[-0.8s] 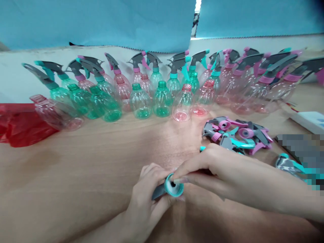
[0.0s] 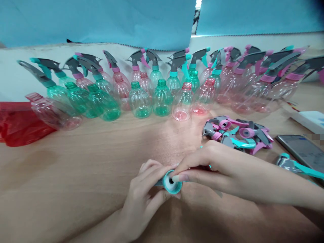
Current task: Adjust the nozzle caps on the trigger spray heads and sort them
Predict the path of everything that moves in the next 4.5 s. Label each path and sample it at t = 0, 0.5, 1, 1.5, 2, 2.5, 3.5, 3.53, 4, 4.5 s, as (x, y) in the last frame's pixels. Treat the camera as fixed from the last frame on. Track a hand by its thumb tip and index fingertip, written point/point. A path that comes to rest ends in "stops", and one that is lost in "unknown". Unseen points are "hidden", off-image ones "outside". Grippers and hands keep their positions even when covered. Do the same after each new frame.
teal and gray trigger spray head: (172, 181) (173, 184) (173, 184) (175, 188) (172, 182) (172, 183) (174, 187) stops
left hand: (177, 189)/(181, 171) (179, 192)/(181, 176) (182, 192)/(184, 184) (185, 196)/(181, 196) (179, 187)/(181, 189) (184, 194)/(178, 178) (183, 195)/(182, 180) (183, 196)/(183, 180) (181, 194)/(183, 178) (181, 194)/(184, 180)
right hand: (181, 179)/(173, 190) (180, 183)/(178, 193) (182, 196)/(176, 188) (182, 202)/(182, 196) (184, 192)/(182, 196) (179, 180)/(188, 185) (184, 189)/(180, 200) (185, 189)/(181, 201) (189, 189)/(197, 210) (196, 186)/(198, 202)

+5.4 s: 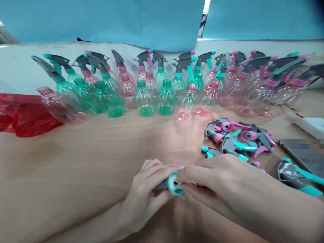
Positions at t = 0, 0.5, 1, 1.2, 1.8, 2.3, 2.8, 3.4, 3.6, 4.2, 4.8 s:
teal and gray trigger spray head: (174, 183) (175, 185) (174, 181) (176, 187) (173, 178) (174, 181) (119, 144) (110, 148) (107, 144) stops
teal and gray trigger spray head: (212, 152) (212, 152) (212, 152) (212, 152) (212, 152) (212, 152) (212, 152) (212, 152) (212, 152) (229, 160) (190, 163)
left hand: (184, 191)/(186, 174) (182, 193)/(187, 177) (182, 192)/(185, 168) (183, 195)/(180, 199) (183, 192)/(183, 163) (185, 197)/(186, 167) (119, 150)/(121, 139) (117, 157)/(117, 142) (139, 161)/(144, 149) (219, 162)/(220, 149) (183, 163)/(197, 150)
right hand: (195, 186)/(199, 199) (191, 187)/(193, 197) (193, 183)/(192, 189) (192, 191)/(195, 202) (193, 180)/(194, 194) (183, 185)/(188, 198) (188, 175)/(177, 170) (198, 177)/(188, 170) (224, 170)/(208, 164) (233, 153)/(228, 152) (232, 154)/(225, 153)

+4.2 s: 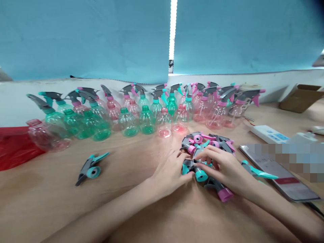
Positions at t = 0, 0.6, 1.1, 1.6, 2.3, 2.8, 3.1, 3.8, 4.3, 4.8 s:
teal and gray trigger spray head: (195, 170) (164, 176) (157, 184) (151, 199) (148, 193) (145, 188) (144, 188) (141, 193) (144, 189) (143, 189)
left hand: (192, 173)/(192, 161) (162, 178)/(173, 165) (165, 185)/(168, 171) (160, 206)/(160, 200) (158, 199)/(162, 191) (154, 192)/(157, 177) (153, 194)/(157, 175) (153, 192)/(158, 181) (154, 192)/(156, 176) (153, 196)/(155, 175)
right hand: (198, 163)/(196, 163) (201, 164)/(198, 164) (176, 172)/(174, 175) (165, 188)/(164, 198) (164, 186)/(166, 189) (158, 188)/(163, 185) (163, 193)/(163, 193) (165, 188)/(161, 190) (171, 184)/(166, 185) (165, 177)/(164, 182)

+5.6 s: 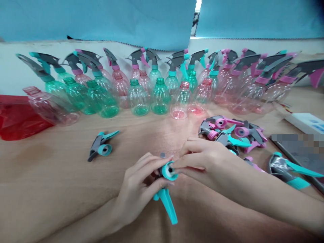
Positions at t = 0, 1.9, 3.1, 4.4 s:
teal and gray trigger spray head: (167, 177) (66, 196) (93, 169) (93, 169)
pink and gray trigger spray head: (207, 129) (207, 129) (210, 127) (173, 160)
left hand: (171, 181)/(174, 160) (88, 179)/(86, 167) (208, 133)/(215, 133) (183, 165)/(180, 156)
right hand: (178, 169)/(181, 179) (166, 178)/(164, 177) (243, 148)/(237, 147) (192, 172)/(187, 174)

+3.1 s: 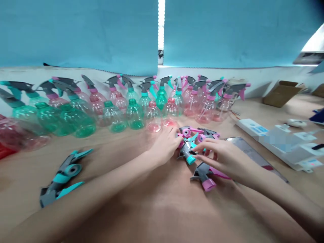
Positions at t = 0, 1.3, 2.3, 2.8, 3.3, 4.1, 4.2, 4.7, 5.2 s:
pink and gray trigger spray head: (180, 138) (141, 174) (141, 176) (142, 175) (145, 177) (150, 180) stops
left hand: (176, 144)/(182, 144) (147, 177)/(144, 169) (147, 180)/(144, 169) (146, 179)/(146, 167) (149, 181)/(150, 167) (148, 184)/(155, 171) (148, 183)/(154, 170) (147, 180)/(153, 169) (148, 178)/(153, 170)
right hand: (197, 155)/(194, 154) (149, 181)/(147, 184) (143, 174)/(137, 184) (147, 174)/(144, 183) (154, 172)/(151, 177) (157, 189)/(152, 190) (157, 189)/(154, 187) (158, 184)/(154, 185) (154, 175)/(154, 181)

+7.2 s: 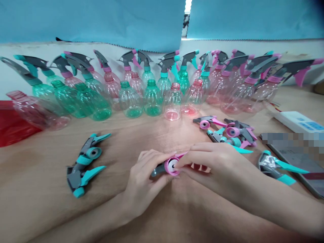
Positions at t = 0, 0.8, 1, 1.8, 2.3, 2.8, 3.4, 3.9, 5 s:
pink and gray trigger spray head: (170, 166) (171, 167) (172, 168) (173, 168) (174, 168) (171, 169) (172, 169) (170, 168) (54, 176)
left hand: (177, 171)/(179, 159) (176, 173)/(178, 158) (176, 173)/(179, 159) (176, 172)/(179, 159) (178, 175)/(181, 163) (176, 173)/(178, 160) (177, 175)/(179, 160) (175, 173)/(177, 160) (62, 184)/(58, 171)
right hand: (184, 166)/(178, 173) (183, 168)/(183, 181) (183, 169)/(179, 180) (185, 169)/(181, 179) (182, 169)/(185, 176) (184, 172)/(186, 179) (189, 172)/(189, 181) (184, 174)/(184, 182) (149, 205)/(146, 205)

